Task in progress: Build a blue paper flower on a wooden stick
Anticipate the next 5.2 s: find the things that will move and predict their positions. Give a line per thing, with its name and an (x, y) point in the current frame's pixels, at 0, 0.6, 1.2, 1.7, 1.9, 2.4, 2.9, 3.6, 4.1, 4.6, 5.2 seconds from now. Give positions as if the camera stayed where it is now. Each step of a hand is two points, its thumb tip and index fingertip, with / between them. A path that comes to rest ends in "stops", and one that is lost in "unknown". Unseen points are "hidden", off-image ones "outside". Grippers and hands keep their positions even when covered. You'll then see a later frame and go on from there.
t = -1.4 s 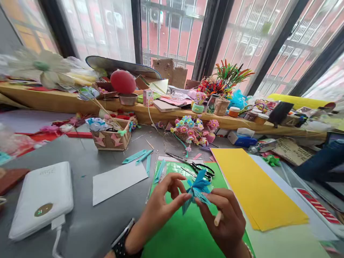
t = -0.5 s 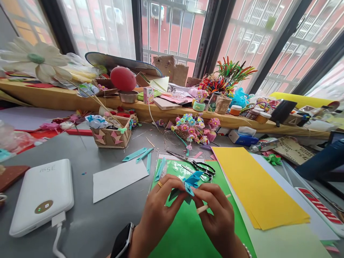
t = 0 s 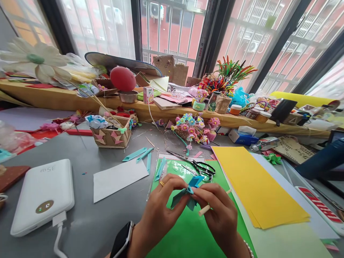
blue paper flower: (190, 191) (193, 196) (187, 218) (187, 221) (185, 221) (186, 219) (187, 220) (187, 221) (187, 214) stops
wooden stick: (212, 204) (214, 207) (203, 197) (205, 201) (204, 201) (205, 199) (205, 198) (205, 199) (207, 197) (208, 198) (208, 199)
left hand: (185, 192)/(187, 190) (187, 194)/(190, 193) (189, 207)/(188, 204) (188, 209)/(184, 203) (188, 207)/(183, 202) (189, 204)/(184, 201) (190, 207)/(186, 201) (191, 205)/(186, 202) (187, 202)/(187, 202) (184, 205)/(187, 204) (184, 205)/(188, 206)
right hand: (197, 194)/(191, 191) (200, 195)/(197, 192) (191, 201)/(194, 202) (188, 203)/(191, 205) (191, 204)/(190, 203) (194, 204)/(192, 201) (193, 205)/(193, 202) (193, 204)/(192, 200) (193, 203)/(192, 199) (193, 205)/(193, 202) (193, 206)/(193, 204)

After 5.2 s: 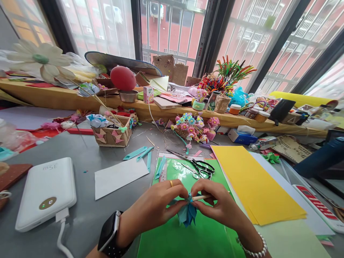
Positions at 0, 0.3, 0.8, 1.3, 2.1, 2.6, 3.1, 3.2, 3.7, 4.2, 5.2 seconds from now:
blue paper flower: (188, 212) (187, 211) (187, 209) (187, 208) (188, 205) stops
left hand: (183, 202)/(187, 203) (183, 202)/(186, 202) (183, 200)/(186, 201) (184, 198)/(186, 198) (184, 195)/(186, 196) (184, 194)/(186, 196) (183, 195)/(185, 195) (183, 195)/(185, 194) (181, 193)/(184, 193) stops
right hand: (193, 203)/(192, 201) (193, 202)/(192, 200) (194, 200)/(194, 200) (193, 198)/(194, 200) (194, 195)/(192, 196) (195, 194)/(192, 197) (193, 193)/(191, 195) (193, 192)/(191, 194) (194, 195)/(189, 194) (194, 193)/(189, 193) (194, 191)/(189, 193)

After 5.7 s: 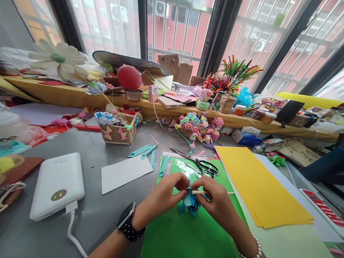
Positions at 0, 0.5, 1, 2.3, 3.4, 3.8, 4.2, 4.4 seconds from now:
wooden stick: (208, 193) (208, 192) (213, 197) (218, 207) (215, 199) stops
left hand: (186, 191)/(188, 191) (187, 194)/(188, 193) (193, 190)/(190, 186) (192, 183)/(185, 184) (192, 185)/(185, 182) (193, 190)/(188, 187) (192, 187)/(187, 186) (191, 186)/(186, 185)

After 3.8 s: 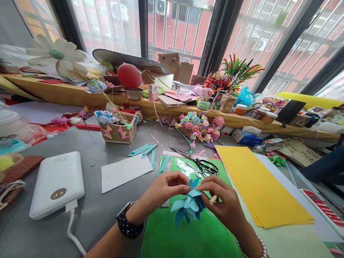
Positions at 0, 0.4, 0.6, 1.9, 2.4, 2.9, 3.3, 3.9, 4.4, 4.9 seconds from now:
blue paper flower: (191, 202) (190, 201) (189, 200) (189, 201) (190, 198) (190, 200) (191, 202) (189, 203) (188, 179) (195, 180)
wooden stick: (214, 199) (214, 197) (215, 198) (213, 201) (209, 199) (209, 200) (211, 202) (207, 200) (210, 188) (210, 199)
left hand: (193, 189)/(189, 186) (192, 187)/(187, 185) (191, 185)/(186, 185) (191, 184)/(185, 186) (191, 182)/(184, 184) (193, 184)/(185, 184) (193, 184)/(185, 186) (193, 185)/(185, 184) (184, 179)/(188, 178) (186, 193)/(197, 194)
right hand: (201, 191)/(197, 193) (200, 190)/(197, 194) (200, 190)/(197, 194) (203, 211)/(190, 187) (189, 229)/(189, 185) (188, 220)/(187, 188) (189, 219)/(188, 190) (187, 220)/(183, 188) (194, 200)/(195, 173) (201, 190)/(193, 183)

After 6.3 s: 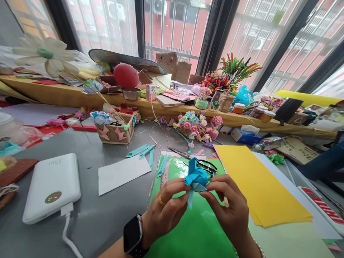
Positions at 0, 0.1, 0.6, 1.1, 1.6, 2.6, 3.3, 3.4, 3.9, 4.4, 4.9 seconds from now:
blue paper flower: (196, 178) (196, 177) (196, 176) (197, 176) (198, 176) (198, 177) (190, 181) (188, 178) (184, 173) (185, 172) (187, 175)
wooden stick: (226, 200) (226, 200) (221, 204) (225, 204) (226, 201) (228, 199) (214, 205) (230, 193) (224, 176) (215, 189) (215, 189)
left hand: (183, 200)/(191, 203) (184, 199)/(193, 200) (193, 184)/(196, 191) (195, 189)/(195, 196) (197, 191)/(193, 199) (198, 192)/(196, 198) (193, 194)/(194, 173) (192, 191)/(190, 167) (190, 184)/(185, 166) (187, 180)/(185, 163) (188, 186)/(189, 168)
right hand: (205, 189)/(206, 192) (206, 187)/(206, 191) (208, 188)/(201, 192) (209, 188)/(206, 190) (210, 185)/(208, 188) (211, 184)/(208, 187) (200, 194)/(198, 192) (219, 188)/(211, 182) (227, 181)/(216, 166) (198, 188)/(194, 182) (197, 187)/(194, 186)

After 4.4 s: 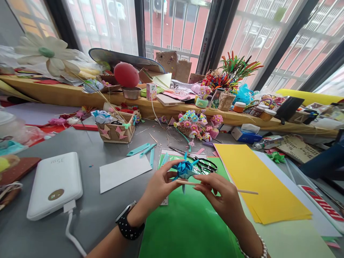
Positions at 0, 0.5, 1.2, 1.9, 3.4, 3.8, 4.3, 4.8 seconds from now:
blue paper flower: (185, 170) (187, 173) (187, 176) (187, 177) (188, 179) (187, 179) (190, 175) (190, 176)
wooden stick: (215, 187) (215, 187) (215, 189) (214, 190) (213, 191) (215, 190) (224, 189) (221, 188)
left hand: (187, 178)/(185, 161) (188, 183)/(189, 166) (190, 185)/(189, 170) (190, 187)/(189, 171) (190, 188)/(189, 173) (191, 188)/(190, 173) (187, 185)/(191, 183) (187, 187)/(189, 185)
right hand: (198, 185)/(194, 180) (197, 184)/(194, 184) (197, 183)/(194, 182) (194, 186)/(192, 187) (192, 188)/(191, 190) (193, 185)/(192, 188) (196, 183)/(193, 185) (194, 185)/(191, 187)

